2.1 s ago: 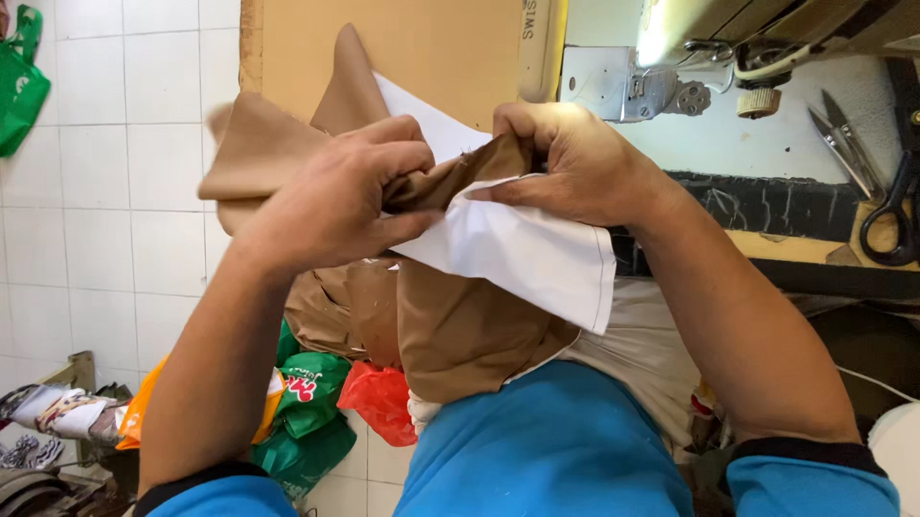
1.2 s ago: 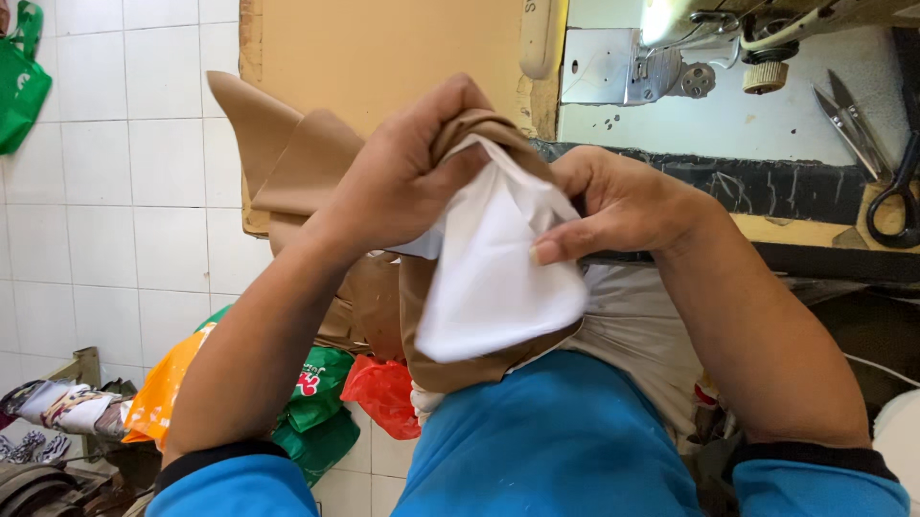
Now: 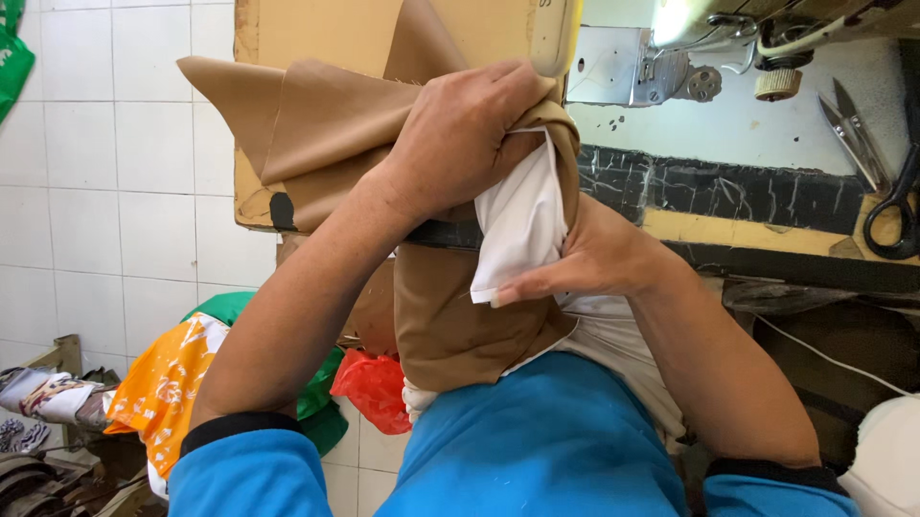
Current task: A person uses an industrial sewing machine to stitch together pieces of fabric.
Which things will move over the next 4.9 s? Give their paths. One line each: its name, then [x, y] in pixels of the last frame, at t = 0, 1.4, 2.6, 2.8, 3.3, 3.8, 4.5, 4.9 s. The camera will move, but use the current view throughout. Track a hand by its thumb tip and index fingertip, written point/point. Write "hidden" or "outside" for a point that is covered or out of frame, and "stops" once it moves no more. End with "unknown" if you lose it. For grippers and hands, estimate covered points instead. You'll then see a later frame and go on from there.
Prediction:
brown garment piece with white pocket lining: [496, 223] [495, 210] [437, 205] [428, 206] [485, 255] [490, 263] stops
left hand: [540, 122]/[515, 111] [503, 157]/[505, 157] [556, 225]/[523, 233] [554, 226]/[528, 245] [505, 187]/[514, 157] [510, 158]/[533, 163] [523, 174]/[531, 179] [544, 193]/[536, 158]
right hand: [504, 298]/[501, 226] [526, 241]/[531, 213] [578, 138]/[565, 128] [575, 126]/[569, 136] [535, 153]/[543, 132] [527, 171]/[533, 165] [570, 176]/[572, 176] [591, 187]/[604, 193]

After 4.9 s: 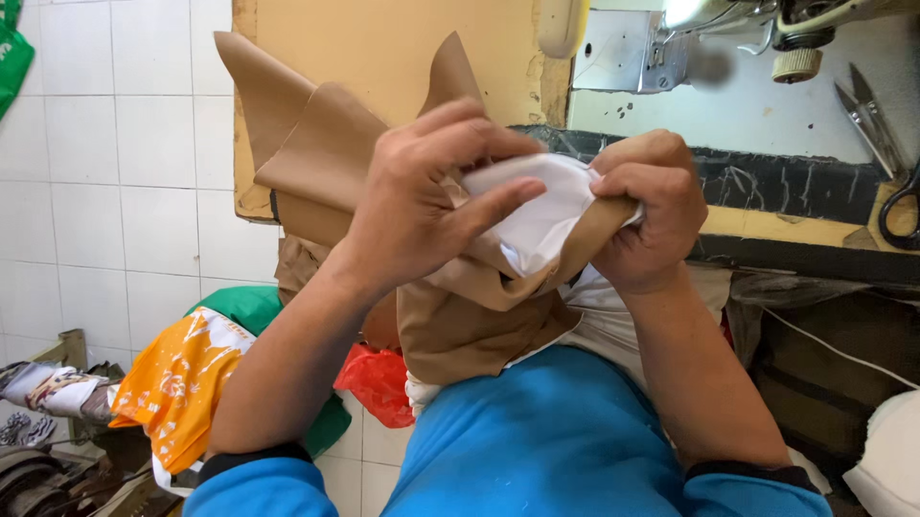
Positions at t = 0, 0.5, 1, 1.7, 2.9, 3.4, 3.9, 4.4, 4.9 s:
brown garment piece with white pocket lining: [496, 256] [496, 253] [483, 258] [477, 264] [453, 260] [437, 264] [451, 250] [467, 272] [467, 274]
left hand: [546, 186]/[538, 150] [536, 188]/[526, 181] [520, 181]/[508, 187] [533, 188]/[509, 169] [498, 167]/[471, 174] [472, 161]/[443, 160] [453, 171]/[425, 182] [495, 222]/[465, 223] [500, 224]/[510, 205]
right hand: [595, 180]/[608, 186] [610, 181]/[613, 201] [607, 218]/[630, 216] [579, 202]/[587, 191] [592, 208]/[570, 218] [555, 258]/[561, 276] [612, 252]/[603, 220] [567, 219]/[535, 211] [566, 246]/[560, 219]

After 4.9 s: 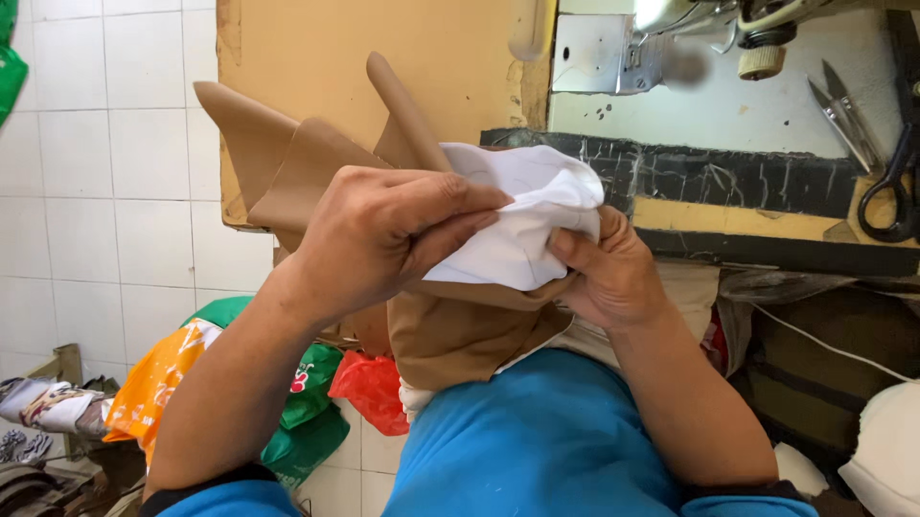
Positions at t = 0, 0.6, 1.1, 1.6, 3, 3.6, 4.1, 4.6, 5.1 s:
brown garment piece with white pocket lining: [457, 270] [466, 271] [462, 286] [462, 284] [467, 272] [489, 234] [498, 238] [479, 236] [480, 248]
left hand: [486, 218]/[496, 199] [508, 221]/[503, 207] [519, 253]/[522, 209] [521, 235]/[517, 210] [521, 219]/[500, 216] [503, 158]/[490, 147] [524, 143]/[508, 92] [506, 133]/[490, 145] [527, 131]/[511, 149]
right hand: [556, 242]/[550, 215] [605, 245]/[546, 219] [549, 255]/[542, 218] [562, 254]/[543, 210] [547, 223]/[539, 176] [605, 156]/[602, 168] [583, 170]/[583, 172] [628, 256]/[630, 174] [566, 177]/[565, 142]

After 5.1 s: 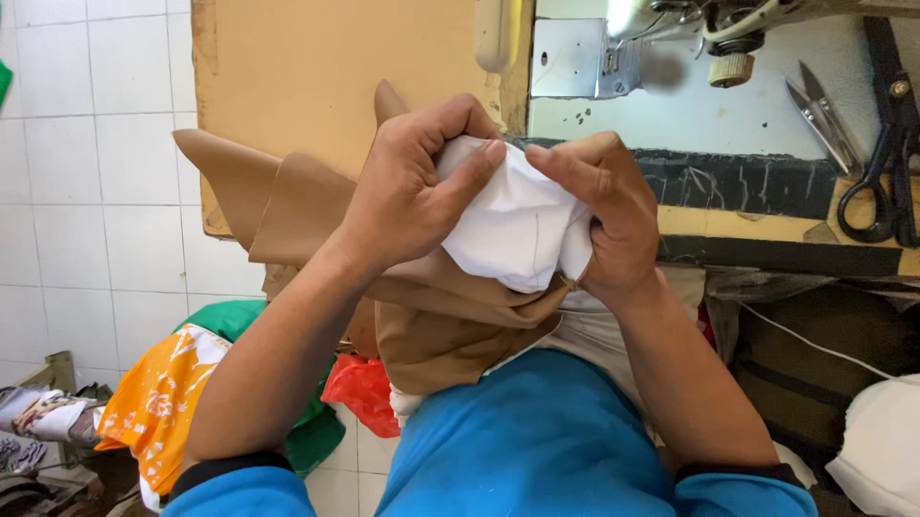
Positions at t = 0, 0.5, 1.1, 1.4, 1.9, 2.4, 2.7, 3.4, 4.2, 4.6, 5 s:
brown garment piece with white pocket lining: [457, 261] [471, 263] [484, 268] [490, 270] [497, 286] [492, 279] [501, 291] [490, 284] [457, 267] [415, 264] [216, 204]
left hand: [500, 144]/[485, 162] [543, 204]/[523, 182] [564, 227]/[534, 187] [582, 230]/[540, 202] [591, 268]/[564, 197] [558, 199]/[540, 208] [570, 199]/[558, 189] [567, 214]/[532, 227] [515, 181]/[472, 197] [342, 180]/[340, 177] outside
right hand: [543, 188]/[539, 154] [592, 174]/[603, 228] [592, 166]/[594, 212] [589, 193]/[580, 169] [614, 200]/[610, 193] [620, 191]/[601, 179] [605, 196]/[588, 186] [636, 217]/[627, 202] [611, 243]/[581, 224] [504, 270]/[464, 237] [270, 240]/[233, 209]

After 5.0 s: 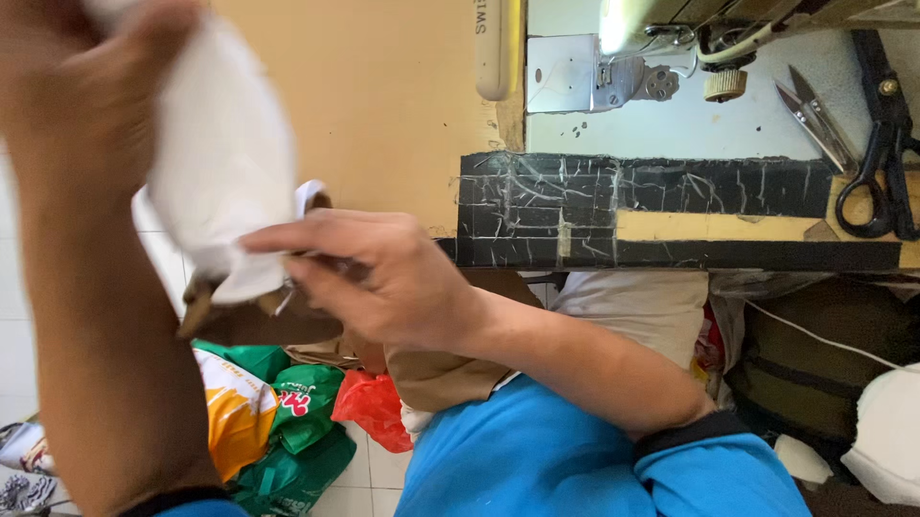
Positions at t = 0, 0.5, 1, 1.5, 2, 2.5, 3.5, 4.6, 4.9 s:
brown garment piece with white pocket lining: [230, 237] [457, 254] [472, 255] [410, 228] [409, 214] [417, 184] [425, 163] [422, 161] [417, 158]
left hand: [190, 11]/outside [611, 155]/[570, 136] [557, 149]/[530, 127] [570, 261]/[583, 170] [575, 263]/[595, 161] [581, 228]/[603, 134] [590, 204]/[622, 111] stops
right hand: [286, 271]/[250, 243] [546, 286]/[538, 282] [563, 199]/[576, 156] [587, 124]/[571, 81] [670, 115]/[658, 87] [643, 110]/[615, 98] [672, 83]/[697, 73] [651, 107]/[653, 67] [650, 109]/[652, 65]

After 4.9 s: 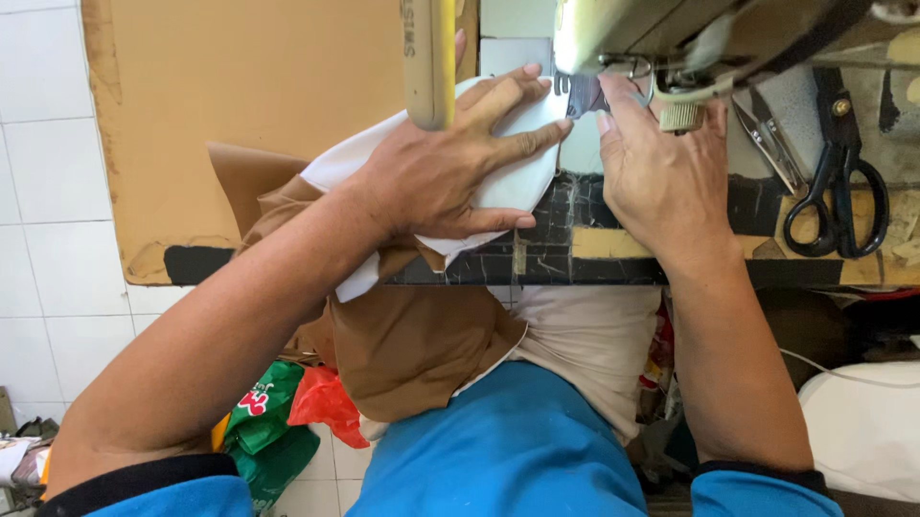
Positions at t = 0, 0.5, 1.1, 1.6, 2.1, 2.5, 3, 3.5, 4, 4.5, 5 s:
brown garment piece with white pocket lining: [352, 172] [353, 172] [352, 183] [358, 218] [361, 188] [359, 183] stops
left hand: [538, 225]/[570, 127] [536, 221]/[568, 122] [515, 237]/[536, 136] [314, 285]/[288, 213] [340, 257]/[331, 174] [514, 292]/[545, 188] [521, 287]/[539, 173] [519, 268]/[558, 167] [513, 260]/[518, 182] [499, 228]/[495, 214] [449, 222]/[433, 232]

